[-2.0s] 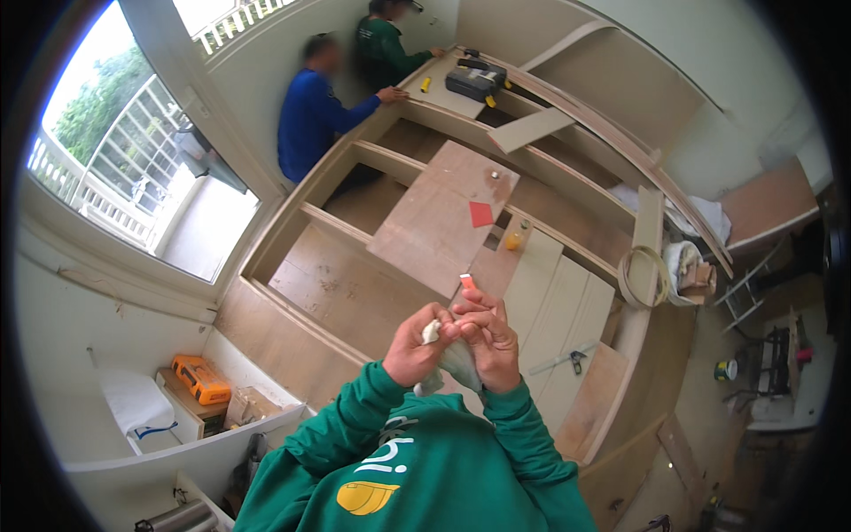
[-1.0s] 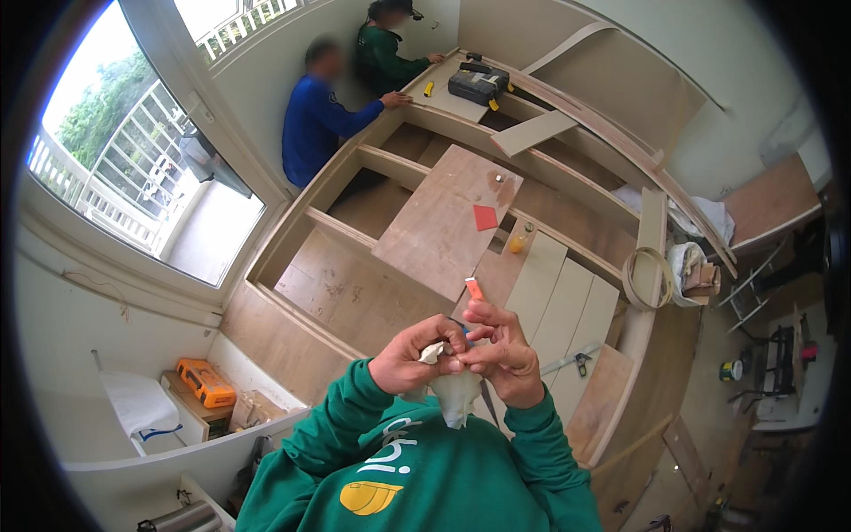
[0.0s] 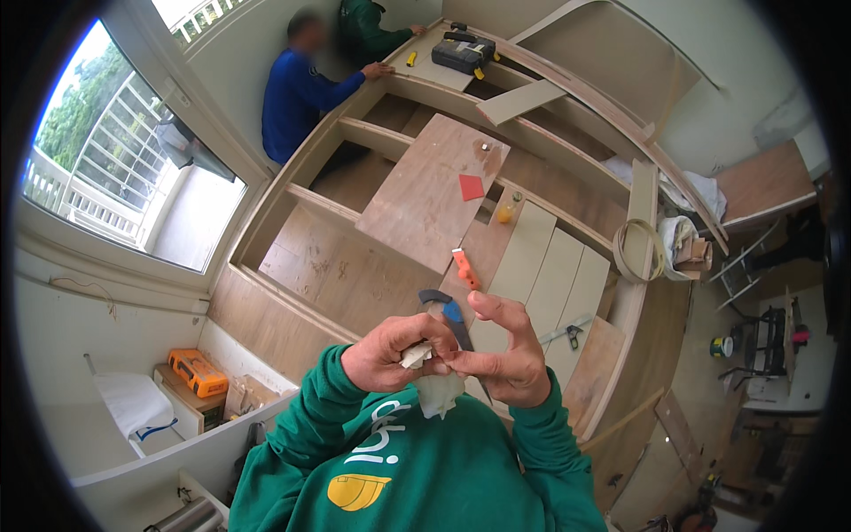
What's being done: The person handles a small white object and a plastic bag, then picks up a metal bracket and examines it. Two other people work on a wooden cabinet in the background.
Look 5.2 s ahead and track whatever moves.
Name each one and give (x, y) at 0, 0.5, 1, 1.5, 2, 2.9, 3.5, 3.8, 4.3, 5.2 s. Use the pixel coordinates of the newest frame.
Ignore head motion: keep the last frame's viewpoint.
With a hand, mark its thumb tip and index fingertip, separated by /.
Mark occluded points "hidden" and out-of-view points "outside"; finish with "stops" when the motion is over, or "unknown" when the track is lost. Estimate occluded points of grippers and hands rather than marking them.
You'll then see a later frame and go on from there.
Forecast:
white cloth rag: (436, 386) (440, 389) (441, 390) (433, 376) (438, 347) (445, 340) (444, 347) (446, 346) (443, 353) (449, 377)
left hand: (445, 372)/(445, 356) (449, 376)/(447, 361) (451, 379)/(449, 364) (443, 363)/(434, 336) (450, 342)/(450, 326) (446, 335)/(449, 318) (448, 334)/(444, 323) (451, 333)/(444, 317) (452, 339)/(432, 330) (457, 368)/(456, 353)
right hand: (460, 366)/(451, 360) (461, 373)/(453, 366) (465, 372)/(455, 367) (470, 358)/(452, 355) (459, 343)/(466, 337) (457, 313)/(454, 315) (455, 315)/(452, 320) (459, 318)/(452, 322) (457, 333)/(449, 331) (458, 367)/(458, 357)

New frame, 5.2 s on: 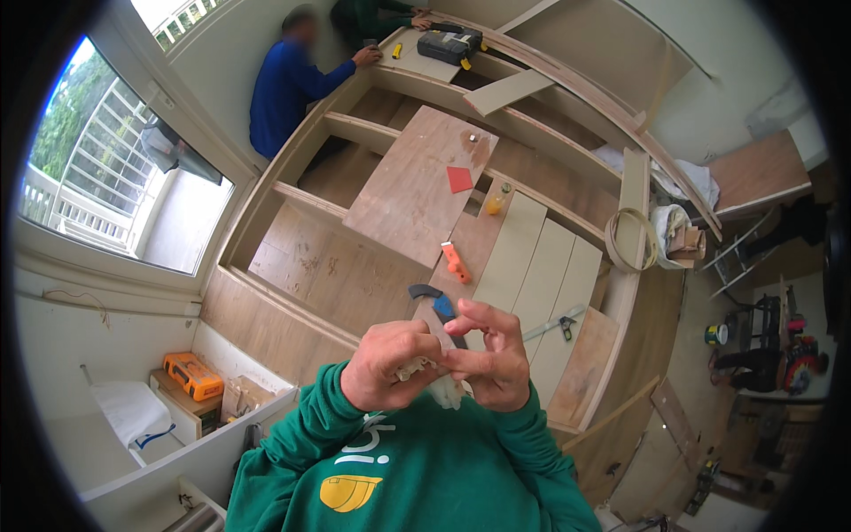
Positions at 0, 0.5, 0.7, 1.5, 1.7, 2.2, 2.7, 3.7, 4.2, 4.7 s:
white cloth rag: (436, 380) (438, 383) (433, 380) (429, 382) (429, 382) (431, 403) (435, 395) (433, 391) (431, 387) (434, 351)
left hand: (444, 371)/(442, 357) (445, 376)/(437, 365) (445, 377)/(434, 358) (437, 372)/(418, 347) (438, 367)/(421, 343) (438, 389)/(426, 369) (442, 373)/(423, 349) (435, 366)/(420, 349) (436, 360)/(415, 346) (441, 334)/(437, 325)
right hand: (445, 369)/(444, 360) (445, 376)/(445, 368) (446, 378)/(443, 376) (448, 375)/(437, 366) (451, 368)/(437, 363) (445, 385)/(438, 377) (444, 373)/(439, 362) (442, 367)/(430, 357) (444, 367)/(433, 351) (440, 332)/(453, 326)

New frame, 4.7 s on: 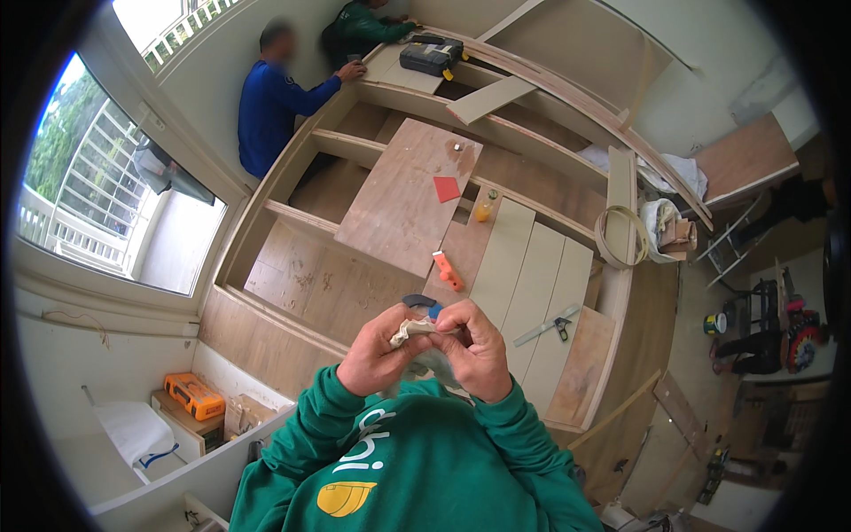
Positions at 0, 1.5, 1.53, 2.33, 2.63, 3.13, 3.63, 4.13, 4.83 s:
left hand: (431, 337)/(428, 329) (421, 329)/(421, 327) (420, 328)/(420, 327) (407, 318)/(417, 327) (414, 339)/(417, 332) (407, 341)/(416, 336) (414, 339)/(420, 332) stops
right hand: (430, 335)/(442, 328) (433, 364)/(418, 340) (432, 363)/(417, 340) (442, 357)/(423, 335) (437, 357)/(423, 334) (440, 354)/(424, 341) (438, 359)/(427, 334) (440, 351)/(427, 333) (444, 350)/(428, 338)

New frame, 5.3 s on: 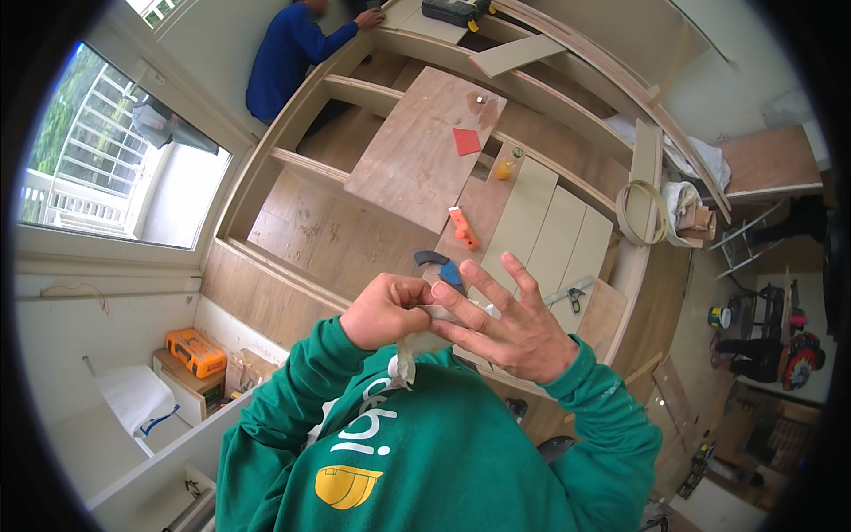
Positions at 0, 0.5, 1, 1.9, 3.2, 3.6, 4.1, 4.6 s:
white cloth rag: (425, 335) (427, 339) (436, 329) (435, 322) (410, 190) stops
left hand: (430, 320)/(446, 311) (435, 323)/(449, 313) (432, 310)/(444, 301) (423, 300)/(415, 295) (350, 330)/(343, 339) (357, 311)/(346, 314) (358, 330)/(350, 332) (355, 378)/(350, 378)
right hand: (460, 335)/(446, 323) (459, 336)/(445, 323) (470, 332)/(455, 319) (450, 293)/(459, 296) (481, 370)/(485, 369) (462, 408)/(462, 408) (464, 405)/(464, 406) (495, 389)/(492, 393)

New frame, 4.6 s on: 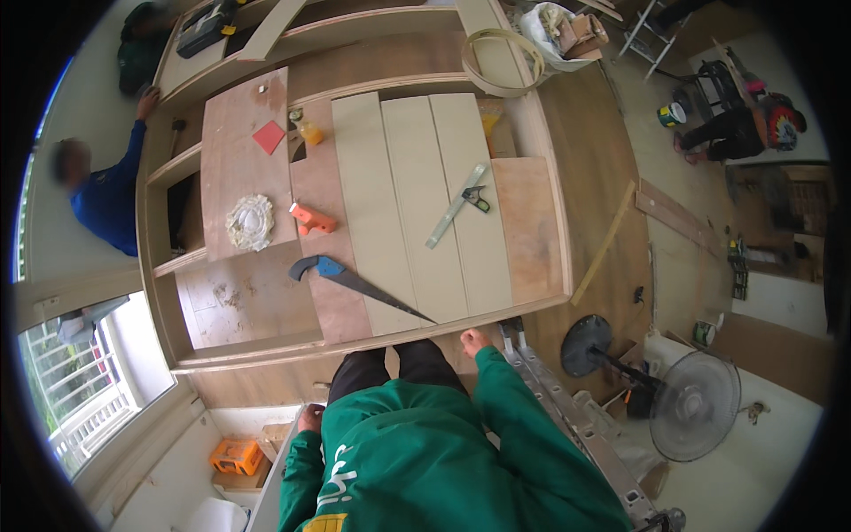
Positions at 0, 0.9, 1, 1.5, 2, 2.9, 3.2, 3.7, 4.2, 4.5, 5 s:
metal combination square: (463, 202) (463, 202) (463, 202) (463, 202) (463, 202) (463, 202) (463, 202) (461, 203) (455, 213) stops
left hand: (324, 410)/(322, 411) (302, 372)/(301, 380) (307, 374)/(306, 381) (363, 388)/(354, 388) (367, 381)/(358, 384) (367, 376)/(362, 380) (368, 354)/(363, 357) (361, 331)/(347, 320) (372, 333)/(357, 325) (361, 337)/(341, 325) (345, 340)/(321, 332)
right hand: (459, 336)/(460, 340) (456, 339)/(458, 337) (465, 329)/(470, 321) (459, 324)/(458, 304) (473, 303)/(480, 279) (499, 188)/(498, 163) (483, 173)/(489, 160) (484, 168)/(487, 158) (484, 208)/(481, 193) (482, 227)/(482, 212) (397, 310)/(395, 300)

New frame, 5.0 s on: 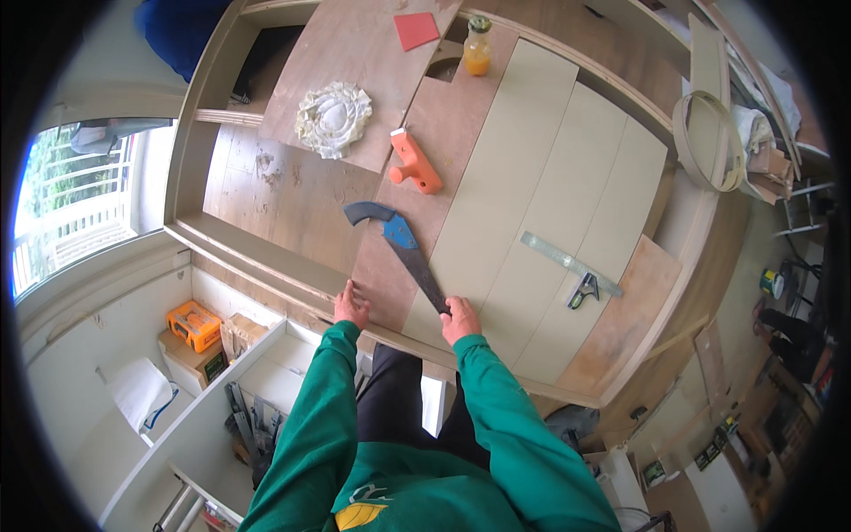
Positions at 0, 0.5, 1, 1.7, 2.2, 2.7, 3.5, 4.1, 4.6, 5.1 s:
orange hand sander: (415, 162) (415, 162) (411, 158) (462, 198) (433, 213) (430, 222) (452, 204) (451, 201) (454, 206) (451, 199)
left hand: (366, 305)/(346, 280) (373, 333)/(368, 320) (352, 347)/(349, 353) (358, 374)/(356, 377) (367, 334)/(369, 332) (437, 253)/(435, 240) (397, 289)/(367, 253) stops
right hand: (443, 316)/(448, 304) (478, 330)/(487, 332) (408, 193)/(427, 185) (465, 222)/(474, 212) (455, 226)/(459, 221) (435, 226)/(435, 225) (458, 194)/(450, 209) (458, 191)/(448, 207) (461, 196)/(453, 211) (458, 183)/(451, 197)

